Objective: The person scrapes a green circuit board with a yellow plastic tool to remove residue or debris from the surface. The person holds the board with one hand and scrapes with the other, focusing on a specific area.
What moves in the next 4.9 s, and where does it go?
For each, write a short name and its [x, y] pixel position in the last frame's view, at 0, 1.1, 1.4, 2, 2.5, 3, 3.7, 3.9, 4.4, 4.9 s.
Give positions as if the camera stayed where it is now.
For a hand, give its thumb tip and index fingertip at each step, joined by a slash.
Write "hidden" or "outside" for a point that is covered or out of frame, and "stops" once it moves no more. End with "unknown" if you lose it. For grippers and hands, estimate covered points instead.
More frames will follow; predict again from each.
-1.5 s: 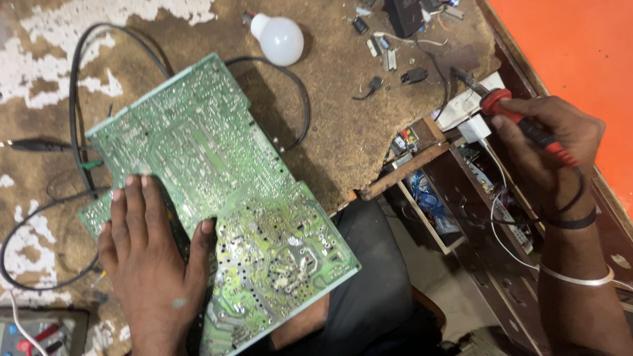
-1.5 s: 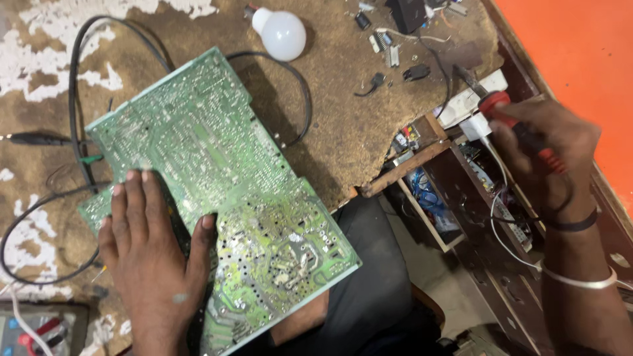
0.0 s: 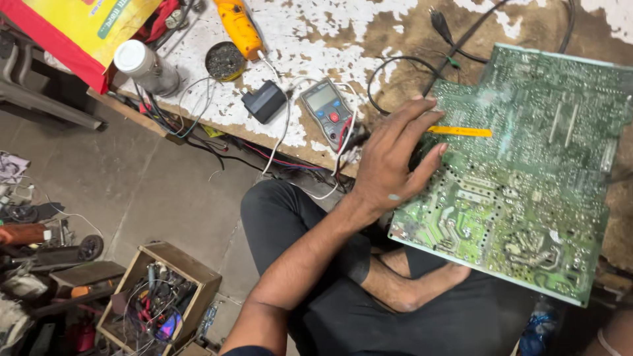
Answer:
green circuit board: [519, 173] [408, 158] [410, 156] [408, 158] [409, 154] stops
red and black soldering iron: hidden [452, 124] [451, 126] [427, 143] [416, 146] [418, 145] [423, 142] [423, 143] [424, 142] [428, 140]
yellow tweezers: [453, 131] [329, 140] [320, 144] [314, 150] [316, 148] stops
left hand: [441, 150]/[435, 113] [312, 162]/[308, 161] [297, 160]/[295, 154] [285, 128]/[297, 130] [289, 125]/[299, 125] stops

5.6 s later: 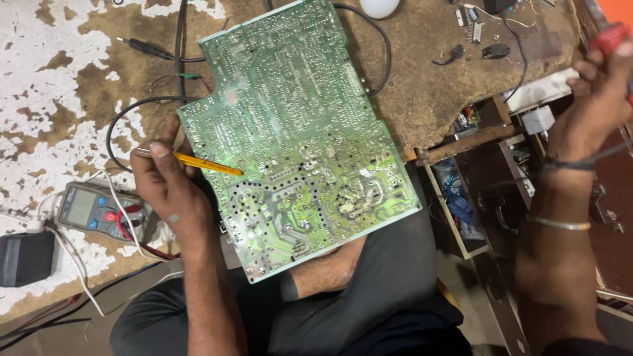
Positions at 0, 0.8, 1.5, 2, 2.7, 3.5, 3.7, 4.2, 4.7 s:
green circuit board: [295, 141] [320, 142] [317, 145] [322, 148] [310, 135] [309, 135] [313, 138] stops
red and black soldering iron: [615, 47] [556, 90] hidden hidden hidden hidden hidden hidden hidden
yellow tweezers: [196, 162] [244, 148] [258, 40] [282, 50] [278, 73] [273, 77] [273, 78] [274, 86] [272, 75]
left hand: [155, 146]/[168, 146] [211, 126]/[224, 124] [203, 120]/[191, 97] [232, 113]/[223, 97] [219, 109]/[216, 97] [212, 109]/[215, 99] [221, 112]/[218, 104] stops
right hand: [619, 56]/[603, 47] [443, 104]/[443, 83] [236, 25]/[223, 23] [247, 76]/[245, 78] [258, 97]/[250, 94] [252, 101]/[247, 97] [252, 103]/[247, 99] [255, 107]/[249, 104] [254, 104]/[250, 103]

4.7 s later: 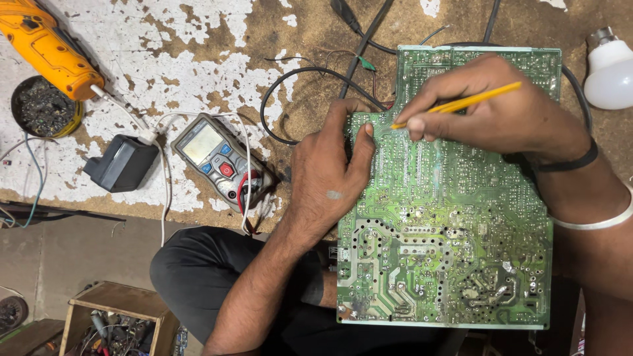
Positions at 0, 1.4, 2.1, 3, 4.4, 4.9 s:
yellow tweezers: [458, 105] [470, 100] [471, 104] [468, 98] [465, 101] [478, 72]
left hand: [368, 128]/[362, 110] [372, 128]/[367, 110] [400, 244]/[400, 208] outside/[419, 353] [390, 137]/[383, 101] [391, 137]/[388, 102]
right hand: [414, 132]/[406, 125] [428, 125]/[418, 118] [425, 127]/[416, 118] [426, 119]/[416, 111] [423, 122]/[413, 112] [432, 95]/[422, 85]

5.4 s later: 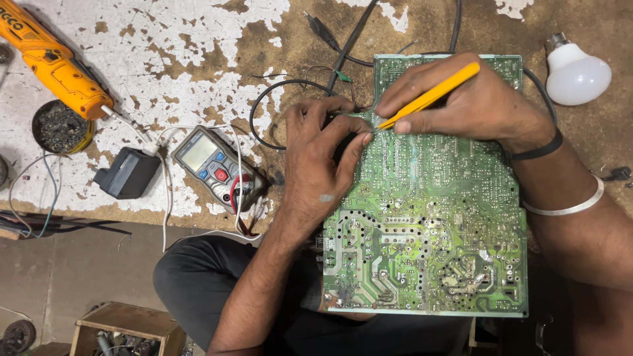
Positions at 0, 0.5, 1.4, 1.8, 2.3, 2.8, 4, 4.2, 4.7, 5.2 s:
left hand: [368, 138]/[364, 129] [361, 135]/[349, 104] [363, 136]/[352, 109] stops

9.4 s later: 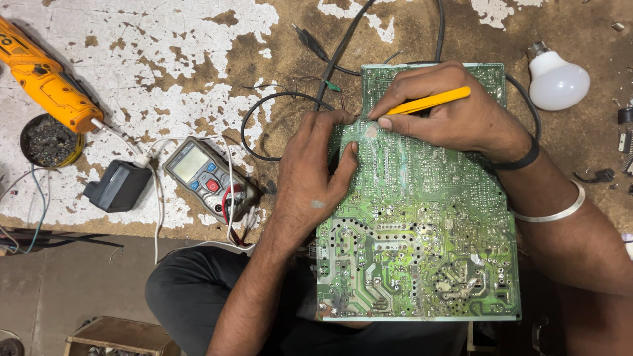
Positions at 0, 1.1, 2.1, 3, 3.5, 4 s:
green circuit board: [419, 194] [419, 192] [424, 204] [429, 206] [421, 192] [418, 189]
yellow tweezers: [418, 105] [419, 108] [429, 85] [424, 93] [420, 97] [418, 106]
left hand: [354, 146]/[346, 117] [353, 146]/[346, 116] [354, 151]/[363, 119] [357, 144]/[348, 124] [357, 144]/[346, 113] [356, 145]/[344, 113]
right hand: [385, 131]/[378, 116] [386, 131]/[377, 118] [389, 106]/[381, 96] [387, 118]/[379, 102] [385, 122]/[377, 109] [384, 131]/[376, 117]

